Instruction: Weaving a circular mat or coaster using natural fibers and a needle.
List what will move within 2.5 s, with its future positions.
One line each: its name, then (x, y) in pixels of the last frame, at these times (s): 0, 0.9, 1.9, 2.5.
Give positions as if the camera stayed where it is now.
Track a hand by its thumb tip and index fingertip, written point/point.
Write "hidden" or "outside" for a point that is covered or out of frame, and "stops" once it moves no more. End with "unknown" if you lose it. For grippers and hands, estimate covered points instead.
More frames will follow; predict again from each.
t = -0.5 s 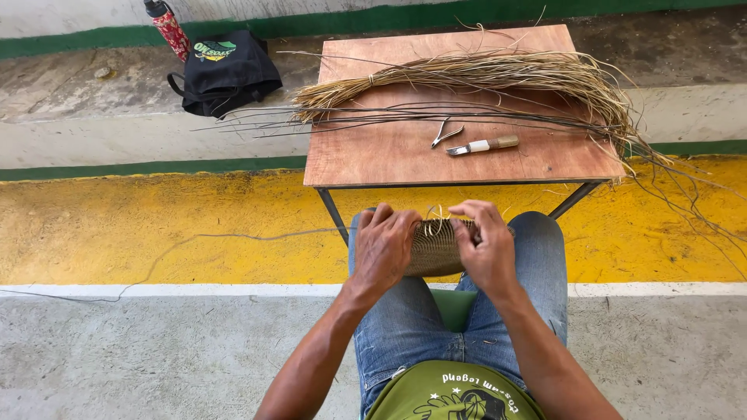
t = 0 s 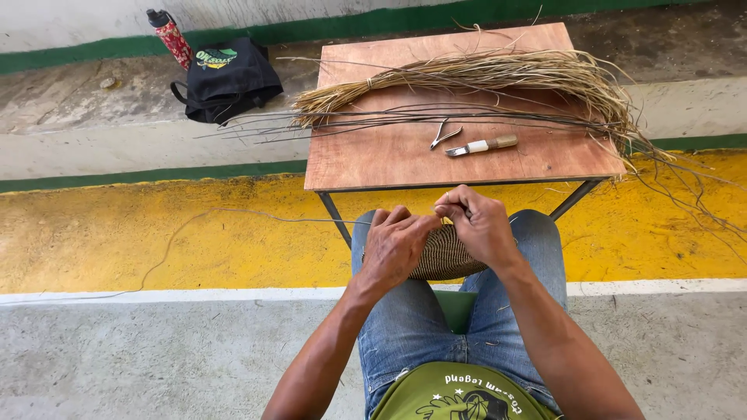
left hand: (430, 229)/(435, 221) (423, 231)/(435, 217) (423, 236)/(429, 215) (424, 245)/(429, 223)
right hand: (445, 206)/(441, 201) (445, 235)/(445, 231) (447, 219)/(443, 208) (442, 231)/(437, 226)

